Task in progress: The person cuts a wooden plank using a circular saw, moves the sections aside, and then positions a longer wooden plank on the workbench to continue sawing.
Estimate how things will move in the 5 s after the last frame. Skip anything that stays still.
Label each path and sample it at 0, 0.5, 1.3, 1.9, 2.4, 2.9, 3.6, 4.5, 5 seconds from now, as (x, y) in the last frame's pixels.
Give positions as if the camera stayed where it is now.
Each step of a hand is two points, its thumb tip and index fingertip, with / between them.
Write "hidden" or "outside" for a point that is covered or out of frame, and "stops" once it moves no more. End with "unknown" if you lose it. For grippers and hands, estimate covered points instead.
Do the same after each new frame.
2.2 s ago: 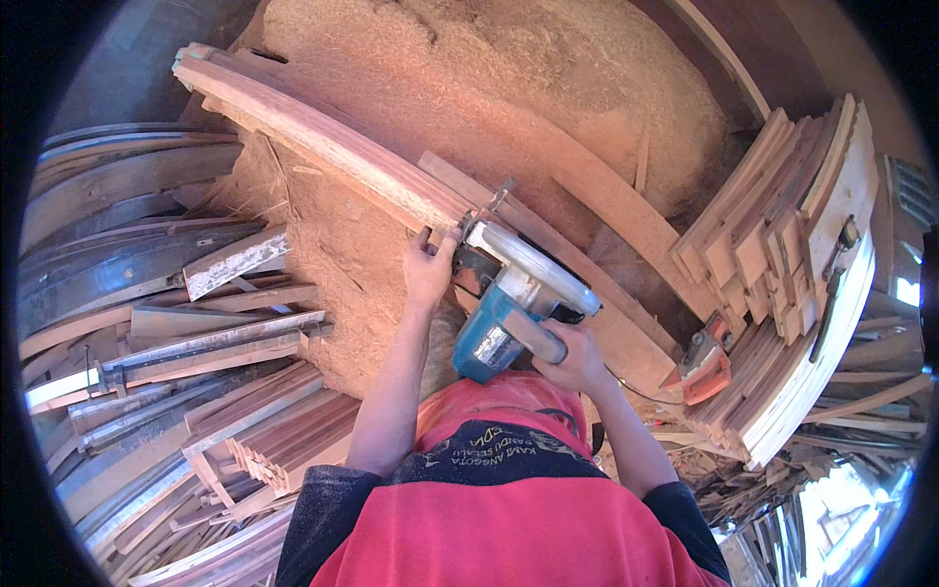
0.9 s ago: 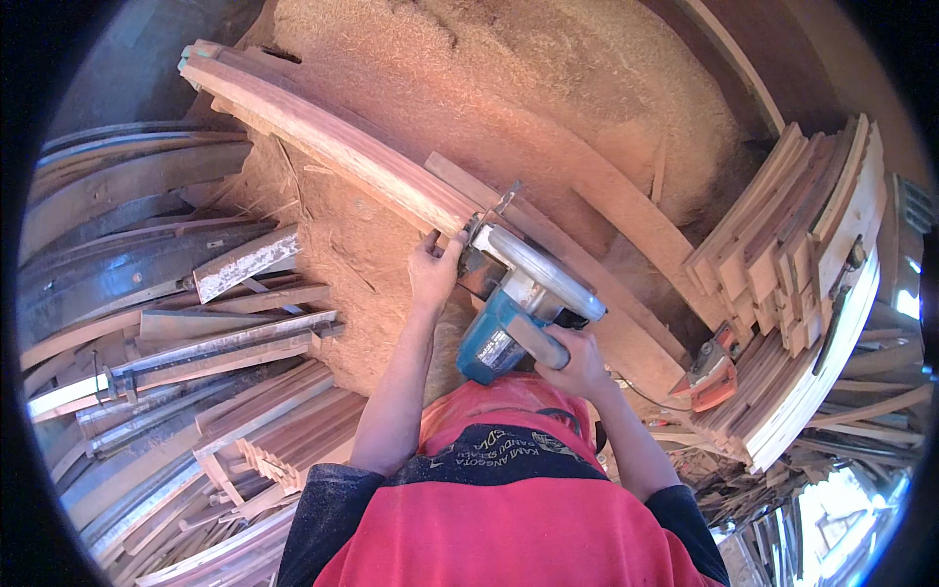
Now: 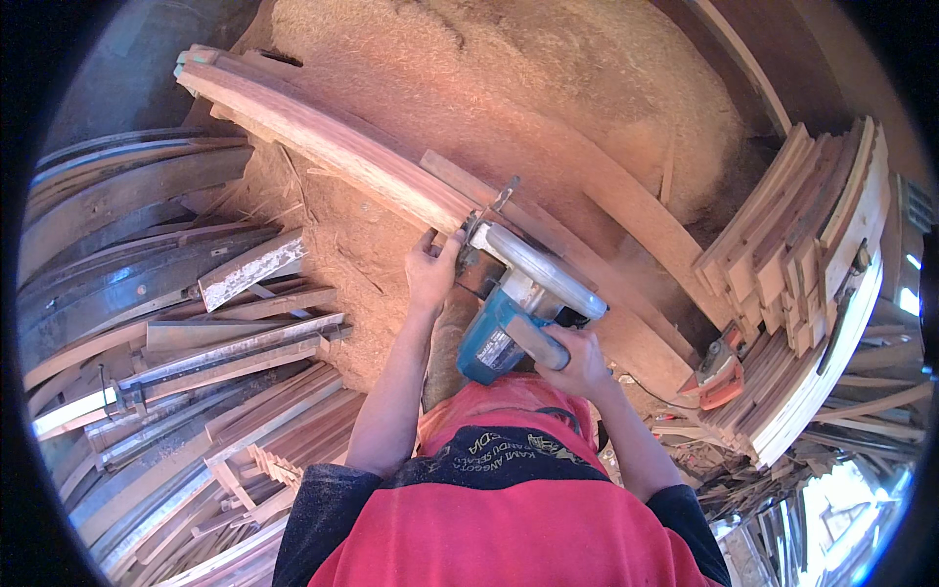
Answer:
blue and silver circular saw: (522, 302) (512, 295) (495, 285) (482, 277) (474, 270) (465, 263) (453, 256) (438, 245) (427, 239)
left hand: (459, 233)/(433, 231) (449, 227)/(424, 227) (433, 217)/(410, 219) (422, 210)/(401, 215) (412, 205)/(394, 211) (404, 199)/(387, 204) (393, 192)/(377, 198) (380, 183)/(365, 190) (372, 178)/(357, 186)
right hand: (540, 364)/(540, 337) (527, 359)/(529, 329) (511, 351)/(512, 319) (499, 343)/(499, 311) (488, 337)/(487, 305) (479, 331)/(477, 300) (467, 324)/(466, 290) (448, 313)/(448, 279) (438, 307)/(440, 271)

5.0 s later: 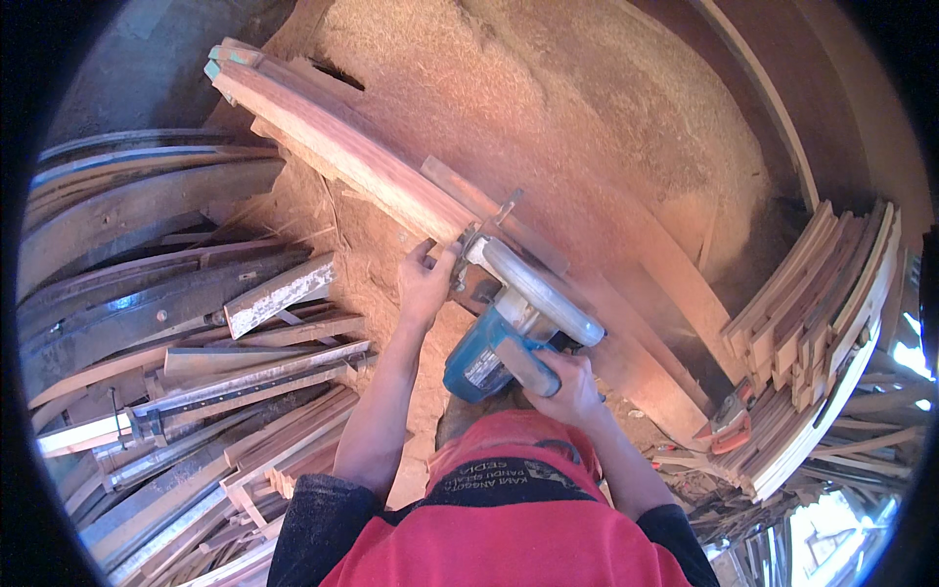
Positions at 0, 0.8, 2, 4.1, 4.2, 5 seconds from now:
blue and silver circular saw: (515, 318) (503, 308) (484, 293) (449, 268) (449, 267) (431, 254)
left hand: (457, 245)/(429, 242) (444, 237)/(419, 235) (424, 222)/(405, 223) (391, 199)/(379, 204) (392, 199)/(379, 204) (376, 186)/(365, 193)
right hand: (527, 387)/(531, 355) (515, 379)/(517, 347) (495, 366)/(497, 330) (459, 347)/(462, 310) (459, 347)/(462, 310) (441, 332)/(441, 293)

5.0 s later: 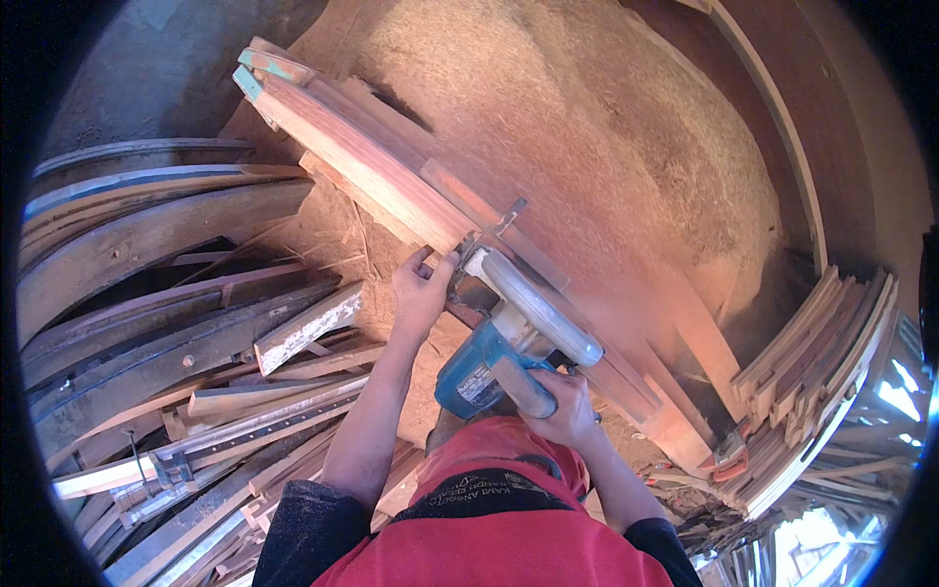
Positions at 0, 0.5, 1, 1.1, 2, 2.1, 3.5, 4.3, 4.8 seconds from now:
blue and silver circular saw: (511, 332) (501, 323) (493, 317) (492, 316) (475, 302) (473, 300) (446, 275) (440, 271) (429, 262)
left hand: (452, 255)/(430, 252) (444, 249)/(422, 246) (435, 240)/(415, 239) (435, 240)/(415, 238) (418, 230)/(402, 228) (415, 228)/(399, 226) (394, 205)/(375, 206) (384, 200)/(365, 199) (375, 191)/(359, 196)
right hand: (522, 406)/(525, 374) (515, 401)/(518, 366) (506, 397)/(509, 362) (504, 395)/(507, 360) (486, 382)/(489, 351) (484, 379)/(487, 350) (460, 363)/(461, 324) (448, 358)/(453, 323) (435, 346)/(439, 312)

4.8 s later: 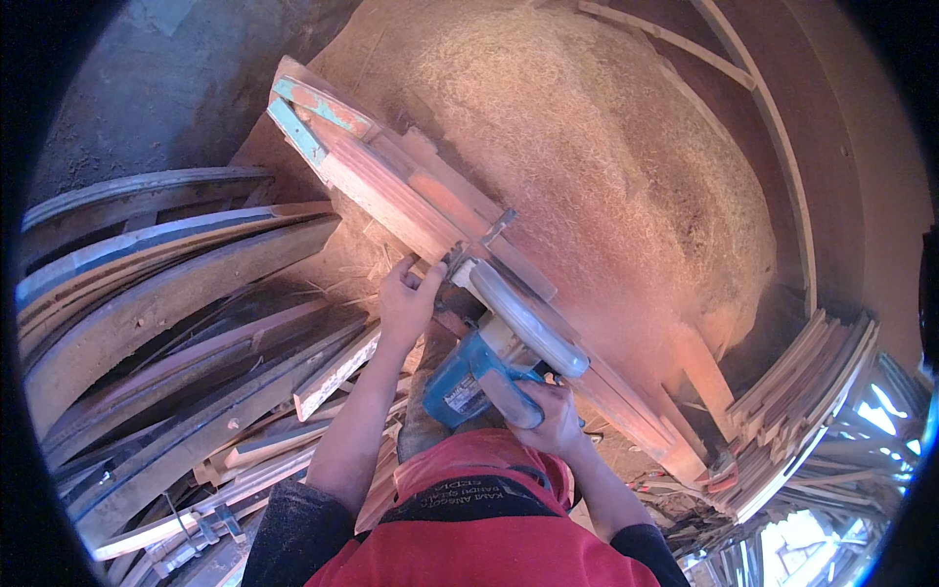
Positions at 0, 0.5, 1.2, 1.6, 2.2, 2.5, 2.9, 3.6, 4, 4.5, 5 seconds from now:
blue and silver circular saw: (497, 340) (488, 333) (481, 325) (476, 318) (466, 310) (460, 304) (451, 298) (433, 287) (422, 280) (411, 269) (398, 261)
left hand: (441, 267)/(413, 262) (429, 259)/(405, 255) (422, 250)/(402, 245) (415, 244)/(396, 238) (406, 234)/(385, 232) (399, 230)/(381, 225) (391, 223)/(372, 220) (375, 212)/(360, 209) (366, 206)/(352, 206) (355, 200)/(345, 198) (345, 190)/(337, 190)
right hand: (508, 415)/(512, 387) (500, 411)/(504, 380) (492, 405)/(496, 372) (486, 400)/(489, 368) (477, 395)/(480, 360) (467, 392)/(470, 357) (457, 386)/(462, 349) (438, 375)/(442, 335) (426, 369)/(430, 328) (416, 354)/(418, 321) (402, 354)/(404, 308)

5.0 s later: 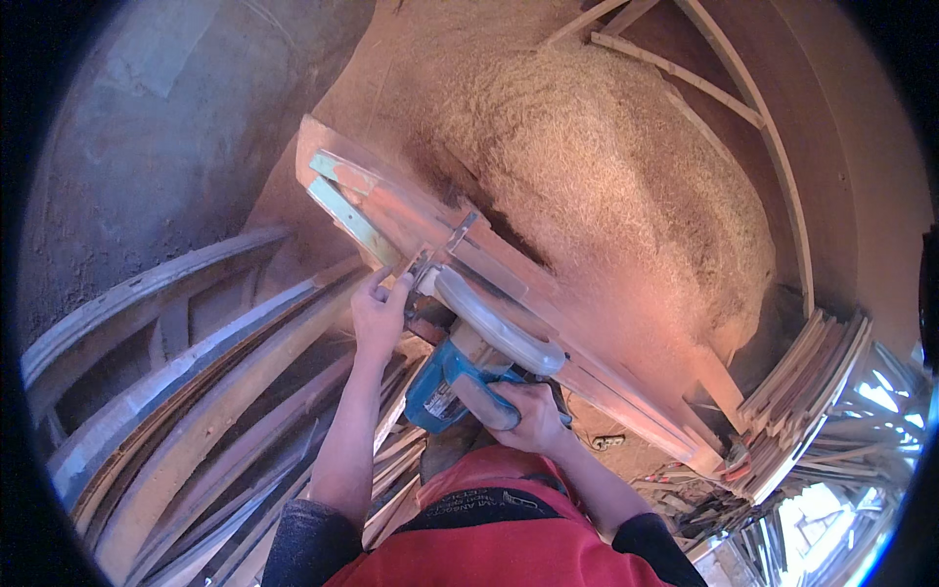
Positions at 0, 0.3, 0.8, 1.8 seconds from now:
blue and silver circular saw: (472, 343) (465, 337) (453, 330) (414, 316)
left hand: (407, 276)/(390, 270) (399, 272)/(383, 265) (386, 263)/(374, 258) (346, 240)/(343, 239)
right hand: (488, 424)/(486, 386) (480, 421)/(478, 382) (468, 417)/(465, 377) (429, 396)/(421, 353)

